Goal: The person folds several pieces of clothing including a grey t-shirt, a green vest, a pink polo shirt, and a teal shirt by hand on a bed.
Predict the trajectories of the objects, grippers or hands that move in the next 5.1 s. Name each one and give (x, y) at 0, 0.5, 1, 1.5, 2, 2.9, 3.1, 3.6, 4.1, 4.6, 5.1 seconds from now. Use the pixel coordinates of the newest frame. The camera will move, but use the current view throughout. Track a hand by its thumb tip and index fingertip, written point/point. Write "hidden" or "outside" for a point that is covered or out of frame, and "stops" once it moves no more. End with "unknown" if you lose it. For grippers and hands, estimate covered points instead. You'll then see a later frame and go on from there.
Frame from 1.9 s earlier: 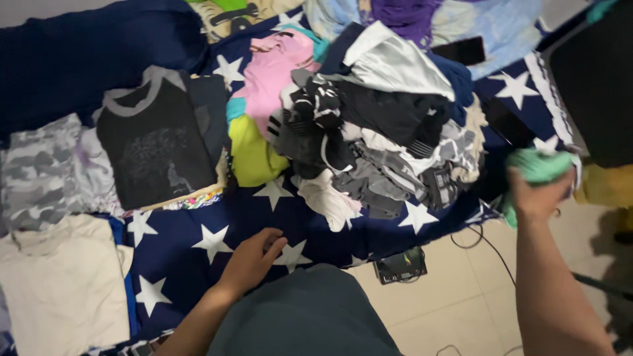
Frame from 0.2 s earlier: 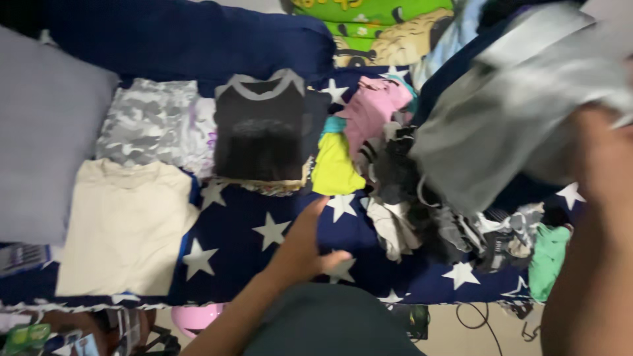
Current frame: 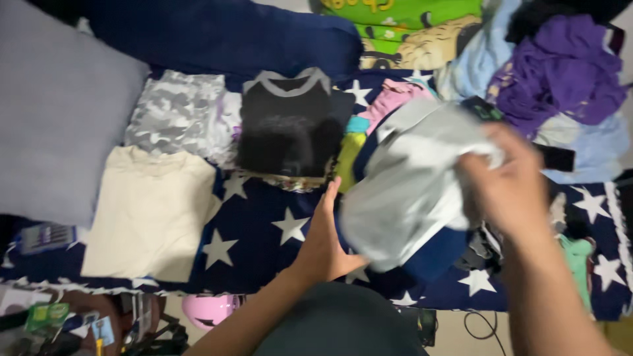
silver-grey and navy shorts: (415, 188) (315, 232) (313, 234) (322, 227) (303, 244) (281, 233) (284, 228) (282, 232) (273, 225) (258, 259) (205, 239)
left hand: (370, 257)/(335, 188) (273, 226)/(278, 235) (290, 249)/(276, 237) (273, 244)/(270, 233) (268, 266)/(257, 257) (312, 260)/(302, 222) (292, 239)/(295, 220) (274, 210)/(281, 190) (242, 198)/(251, 181) (207, 257)/(239, 224) (95, 207)/(116, 199)
right hand: (467, 160)/(465, 145) (350, 220)/(357, 215) (347, 244)/(354, 251) (359, 236)/(369, 231) (339, 257)/(352, 251) (328, 225)/(324, 225) (334, 221)/(332, 222) (315, 244)/(337, 236) (317, 248)/(316, 243) (294, 246)/(303, 215) (314, 248)/(309, 240)

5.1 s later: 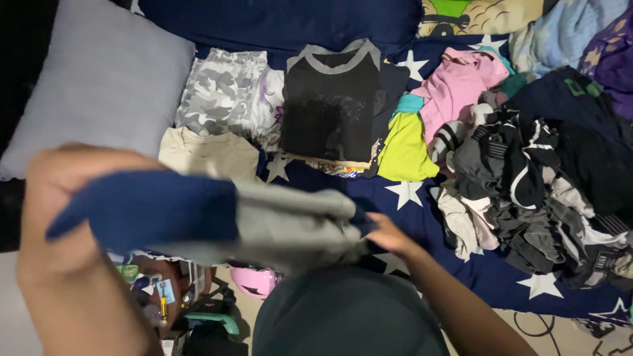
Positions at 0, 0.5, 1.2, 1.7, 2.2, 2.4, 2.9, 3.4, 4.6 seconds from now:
silver-grey and navy shorts: (252, 220) (306, 194) (334, 209) (344, 211) (341, 209) (344, 206) (396, 203) (402, 210) (304, 128)
left hand: (146, 196)/(168, 185) (191, 159)/(195, 157) (243, 181)/(233, 171) (276, 233)/(269, 240) (260, 225)/(260, 230) (277, 210)/(270, 207) (419, 260)/(427, 237) (359, 241)/(342, 234) (280, 174)/(300, 165)
right hand: (357, 232)/(353, 222) (438, 233)/(437, 224) (436, 209)/(450, 200) (433, 235)/(444, 240) (440, 230)/(439, 230) (440, 233)/(433, 229) (438, 232)/(424, 228) (428, 226)/(428, 225) (307, 123)/(306, 95)

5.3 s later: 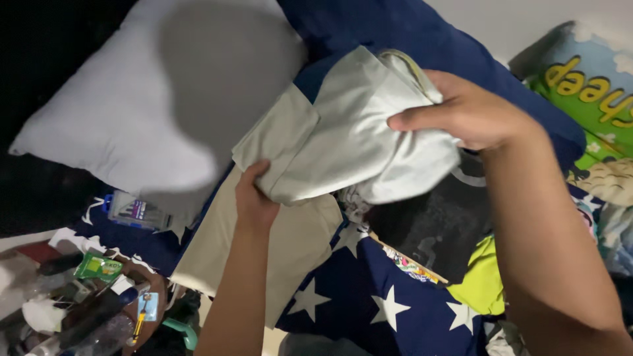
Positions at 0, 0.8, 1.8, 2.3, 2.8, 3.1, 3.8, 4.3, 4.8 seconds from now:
silver-grey and navy shorts: (346, 129) (329, 133) (365, 159) stops
neon yellow and grey t-shirt: (482, 282) (482, 282) (485, 272) (495, 311) outside outside outside outside outside
left hand: (265, 162)/(267, 145) (288, 161)/(263, 142) (380, 303)/(384, 290) (416, 352)/(420, 326) outside outside outside outside outside
right hand: (395, 124)/(378, 93) (350, 226)/(357, 203) (479, 284)/(469, 276) (486, 327)/(477, 314) outside outside outside outside outside

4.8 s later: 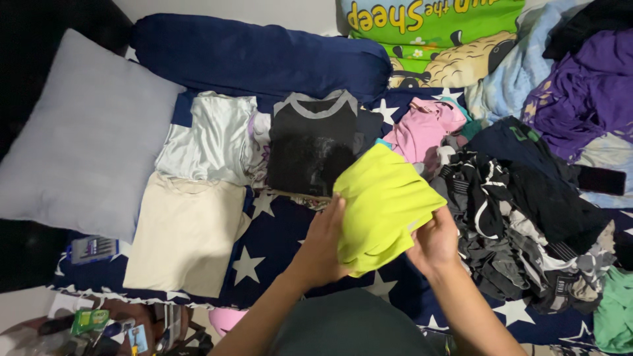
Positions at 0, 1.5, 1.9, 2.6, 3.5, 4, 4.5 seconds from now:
neon yellow and grey t-shirt: (384, 208) (352, 244) (349, 230) (372, 242) (400, 196) (376, 160) (359, 107)
left hand: (358, 273)/(342, 199) (316, 230)/(325, 232) (324, 213)/(336, 219) (364, 290)/(359, 219) (280, 194)/(281, 179) (229, 145)/(232, 126) (156, 102)/(125, 110)
right hand: (433, 197)/(402, 186) (401, 231)/(399, 230) (345, 260)/(365, 224) (376, 251)/(364, 238) (539, 194)/(523, 176) (542, 116)/(538, 110) unknown

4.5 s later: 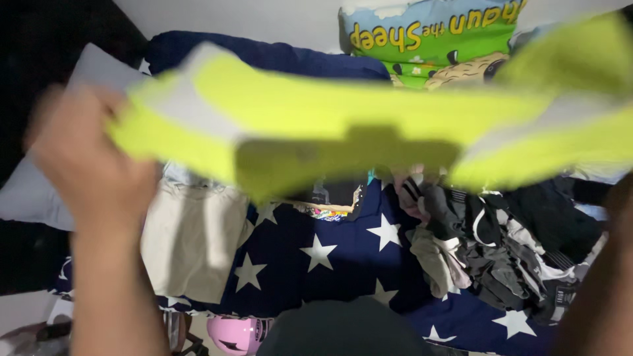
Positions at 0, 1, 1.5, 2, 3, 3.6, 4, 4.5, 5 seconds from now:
neon yellow and grey t-shirt: (356, 124) (329, 213) (327, 217) (328, 217) (345, 215) (329, 214) (330, 214) (325, 194) (325, 207)
left hand: (162, 121)/(133, 129) (249, 289)/(239, 294) (248, 285)/(257, 284) (227, 294)/(235, 288) (322, 319)/(333, 308) (305, 292)/(300, 294) (329, 240)/(322, 232) (379, 150)/(367, 145) (357, 132)/(352, 132)

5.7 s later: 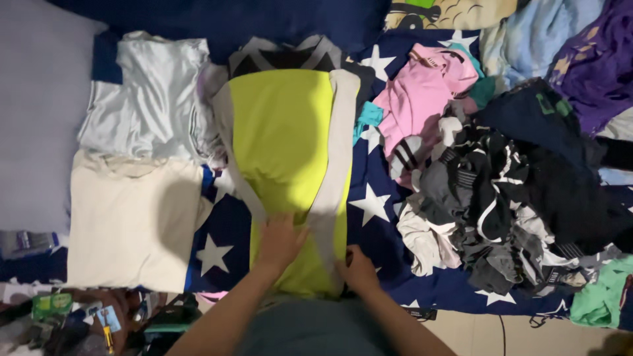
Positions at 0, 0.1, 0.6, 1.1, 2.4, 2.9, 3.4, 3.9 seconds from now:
neon yellow and grey t-shirt: (292, 180) (292, 183) (300, 185) (302, 176) (294, 188) (296, 184) (293, 192) (304, 189)
left hand: (308, 222)/(295, 215) (297, 230)/(288, 229) (281, 254)/(271, 249) (289, 279)/(271, 265) (239, 117)/(230, 125) (260, 84)/(255, 72) (285, 80)/(281, 73) (283, 223)/(280, 225)
right hand: (336, 261)/(345, 251) (336, 262)/(345, 252) (349, 247)/(357, 240) (343, 117)/(358, 114) (325, 201)/(339, 187) (332, 214)/(345, 203) (323, 257)/(339, 236) (327, 276)/(344, 262)

